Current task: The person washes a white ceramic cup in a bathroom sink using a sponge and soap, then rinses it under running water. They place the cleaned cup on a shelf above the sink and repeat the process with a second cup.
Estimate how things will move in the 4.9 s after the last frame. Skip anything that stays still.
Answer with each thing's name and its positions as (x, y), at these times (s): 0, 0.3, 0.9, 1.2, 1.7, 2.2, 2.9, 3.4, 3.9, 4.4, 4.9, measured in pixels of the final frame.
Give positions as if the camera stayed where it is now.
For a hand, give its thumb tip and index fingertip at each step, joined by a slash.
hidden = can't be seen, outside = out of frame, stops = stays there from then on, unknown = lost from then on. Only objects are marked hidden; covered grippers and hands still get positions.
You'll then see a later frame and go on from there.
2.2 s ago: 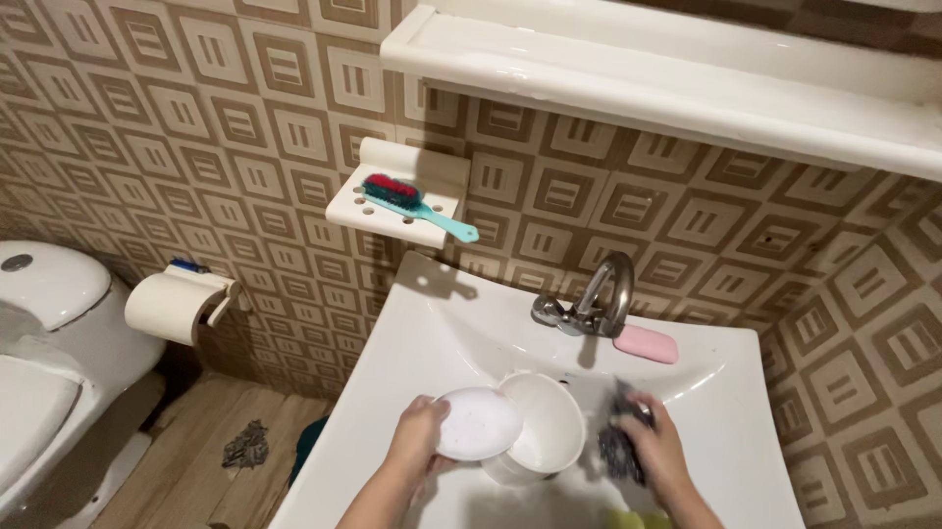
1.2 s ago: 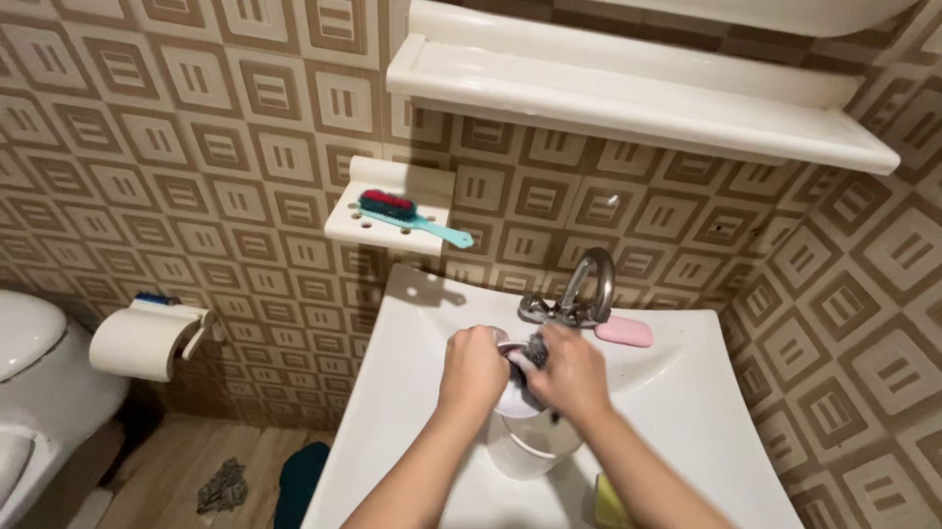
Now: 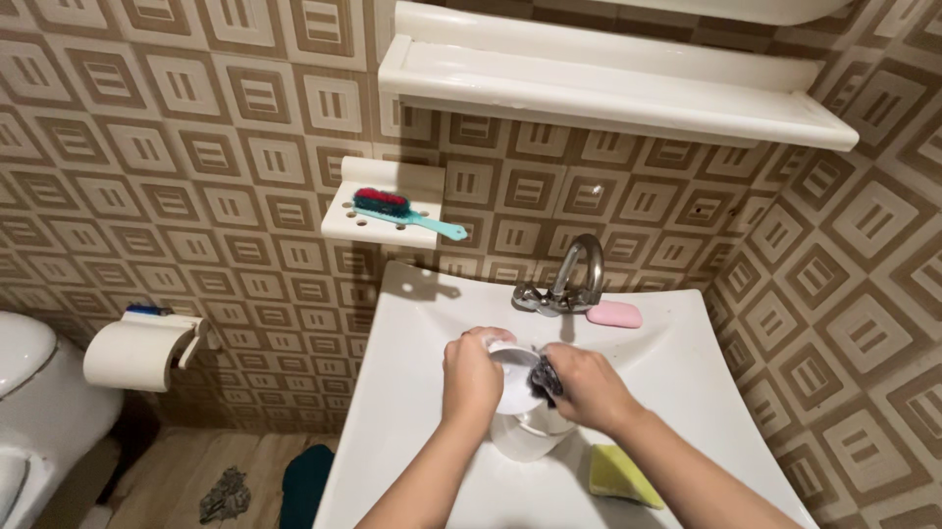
white footed soap dish: (512, 378) (488, 352) (513, 411) (520, 404) (510, 344) (509, 361) (512, 406) (522, 356) (514, 356) (510, 340) (503, 339)
dark steel wool scrubber: (546, 378) (575, 357) (525, 388) (529, 375) (513, 411) (526, 377) (523, 364) (525, 413) (530, 372) (521, 381) (513, 366)
left hand: (482, 361)/(507, 337) (452, 358)/(462, 326) (480, 393)/(491, 373) (492, 381)/(497, 372) (477, 360)/(481, 333) (477, 364)/(490, 338) (500, 366)/(509, 361) (490, 369)/(496, 341) (487, 354)/(497, 322) (476, 357)/(480, 324) (480, 334)/(478, 320)
right hand: (552, 386)/(548, 365) (562, 352)/(570, 333) (535, 395)/(531, 376) (521, 367)/(537, 360) (508, 376)/(504, 379) (527, 344)/(541, 350) (525, 367)/(530, 353) (522, 370)/(540, 379) (526, 335)/(566, 313) (514, 356)/(547, 323) (496, 370)/(537, 317)

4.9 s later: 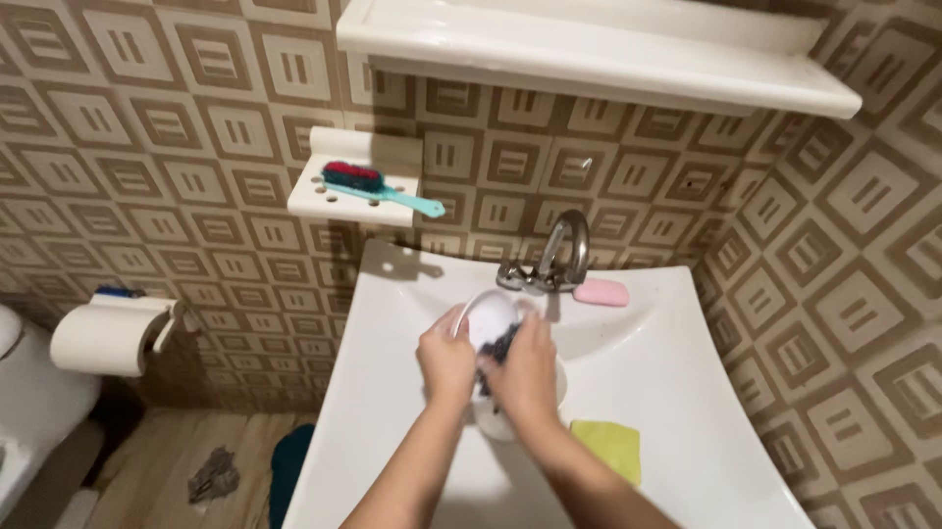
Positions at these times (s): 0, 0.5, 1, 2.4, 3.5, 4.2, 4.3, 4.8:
white footed soap dish: (489, 325) (489, 377) (498, 328) (482, 329) hidden (489, 397) (493, 395) (493, 368)
dark steel wool scrubber: (497, 354) (492, 346) (479, 374) (482, 372) (452, 362) (501, 345) (504, 341) (531, 327)
left hand: (464, 320)/(462, 305) (479, 322)/(492, 327) (473, 317)/(489, 334) (469, 322)/(464, 321) (461, 327)/(485, 326) (497, 353)/(504, 343) (500, 351)/(506, 340) (493, 346)/(506, 352)
right hand: (480, 358)/(523, 302) (491, 352)/(487, 324) (477, 389)/(479, 352) (473, 387)/(478, 357) (435, 376)/(450, 353) (475, 309)/(484, 313) (481, 306)/(484, 311) (529, 289)/(530, 289)

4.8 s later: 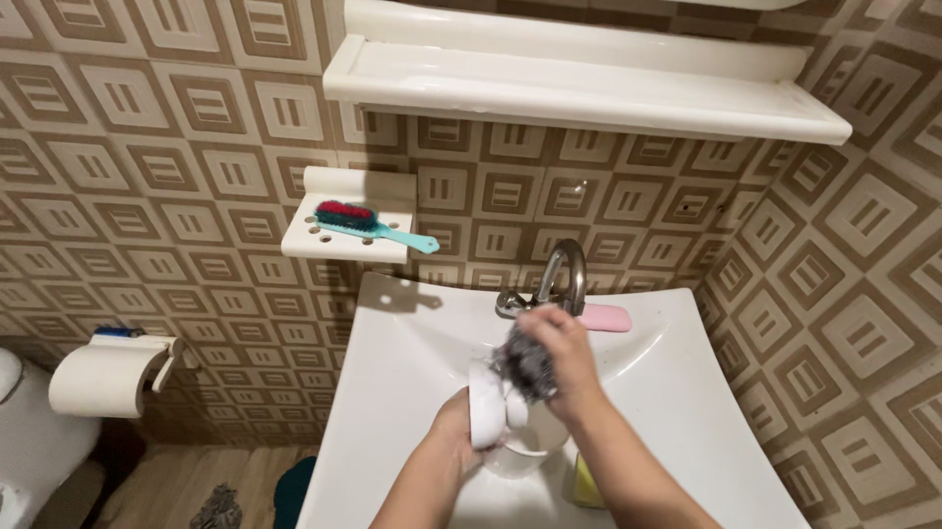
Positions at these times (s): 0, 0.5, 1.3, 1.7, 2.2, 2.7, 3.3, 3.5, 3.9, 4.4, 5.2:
white footed soap dish: (492, 403) (496, 404) (478, 396) (505, 381) (556, 353) (563, 353) (561, 363) (561, 365) (566, 363) (565, 361) (597, 369)
dark steel wool scrubber: (528, 364) (633, 426) (590, 423) stops
left hand: (491, 380)/(505, 386) (486, 416)/(495, 407) (479, 423)/(448, 392) (486, 393)/(472, 356) (501, 320)/(500, 306) (517, 310)/(519, 309) (512, 318)/(513, 312) (499, 315)/(502, 321) (517, 309)/(518, 306) (514, 311)/(518, 308) (572, 338)/(585, 341)
right hand: (525, 324)/(526, 324) (626, 385)/(627, 401) (591, 382)/(587, 375) (570, 342)/(560, 363) (577, 354)/(564, 358) (589, 364)/(570, 361) (589, 376)/(572, 375) (589, 381)/(573, 382) (593, 381)/(576, 383) (594, 378)/(575, 380) (613, 371)/(600, 376)

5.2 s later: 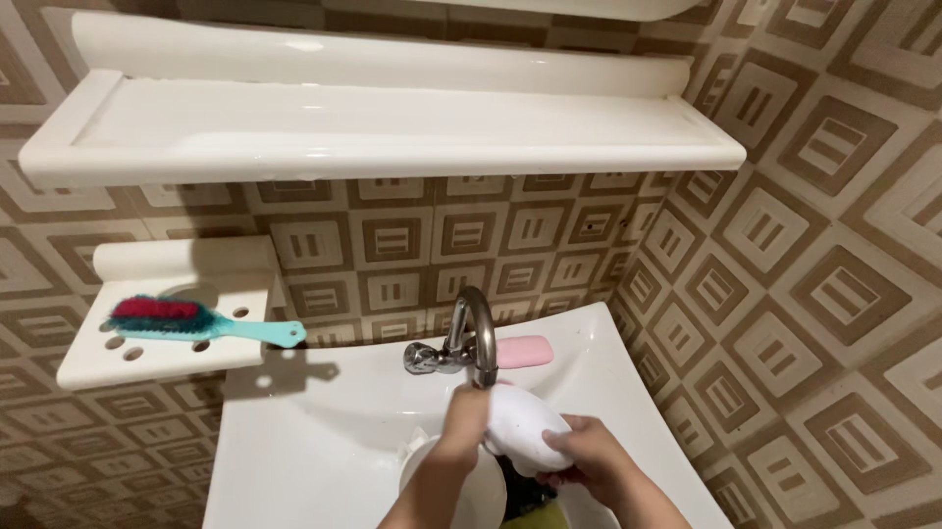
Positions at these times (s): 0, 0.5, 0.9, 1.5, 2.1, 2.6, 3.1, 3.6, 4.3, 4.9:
white footed soap dish: (527, 426) (498, 412) (474, 418) (509, 408) (534, 429) (494, 426) (453, 411) (499, 445) (462, 409) (469, 413)
left hand: (496, 391)/(511, 390) (451, 384)/(482, 382) (428, 385)/(457, 375) (463, 385)/(483, 389) (498, 364)/(494, 370) (452, 392)/(462, 396) (405, 403)/(427, 400) (502, 404)/(495, 416) (440, 393)/(459, 393) (443, 396)/(472, 396)
right hand: (545, 433)/(532, 433) (525, 398)/(515, 390) (505, 409)/(499, 398) (530, 406)/(530, 381) (564, 433)/(547, 417) (532, 411)/(512, 422) (474, 385)/(470, 391) (512, 384)/(494, 405) (489, 370)/(467, 360) (461, 403)/(473, 373)

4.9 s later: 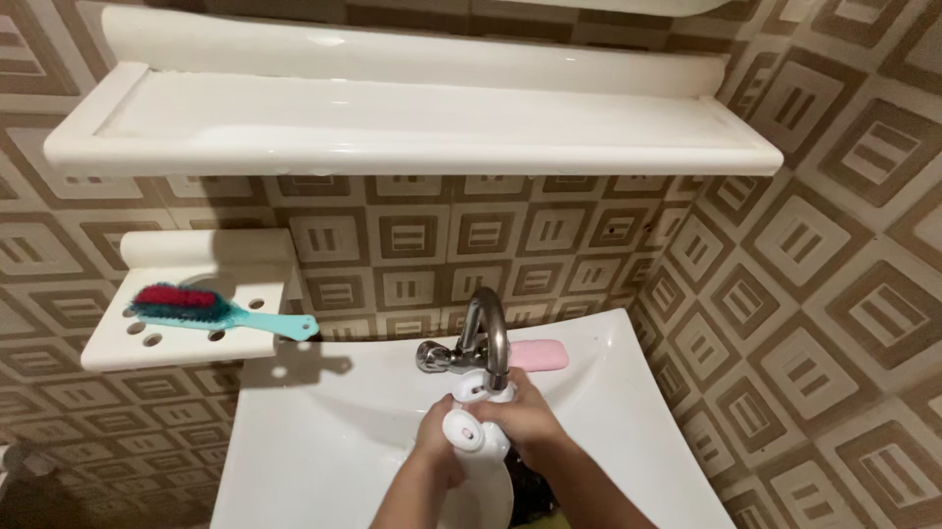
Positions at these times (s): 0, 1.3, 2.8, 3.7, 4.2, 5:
white footed soap dish: (478, 416) (472, 412) (503, 407) (474, 425) (451, 438) (495, 408)
left hand: (453, 397)/(482, 398) (432, 409)/(457, 397) (471, 397)/(480, 385) (445, 409)/(465, 404) (446, 429)/(454, 413) (447, 374)/(479, 386)
right hand: (471, 405)/(484, 376) (491, 431)/(470, 387) (490, 472)/(457, 438) (499, 401)/(484, 372) (463, 378)/(459, 373) (518, 347)/(508, 375)

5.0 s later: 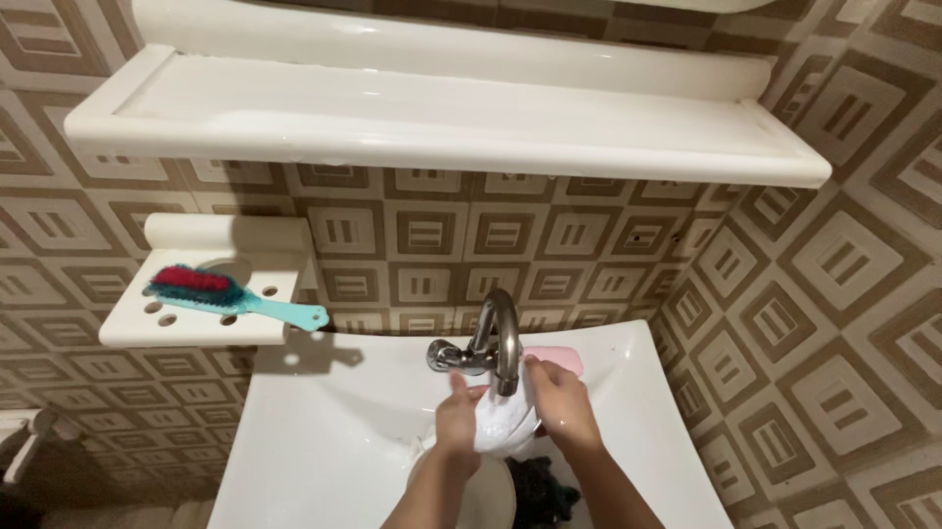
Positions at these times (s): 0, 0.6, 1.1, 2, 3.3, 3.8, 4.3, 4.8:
white footed soap dish: (505, 416) (514, 413) (488, 418) (606, 401) (687, 139) (728, 105) stops
left hand: (457, 376)/(490, 391) (493, 394)/(501, 369) (455, 401)/(479, 394) (551, 379)/(579, 417) (468, 324)/(483, 319) (463, 381)/(476, 380) (450, 431)/(465, 429) (455, 428)/(466, 424)
right hand: (532, 355)/(520, 384) (548, 384)/(516, 386) (537, 385)/(511, 374) (662, 393)/(646, 389) (699, 168)/(634, 80) (609, 293)/(593, 262) (480, 412)/(481, 392) (537, 381)/(535, 343)

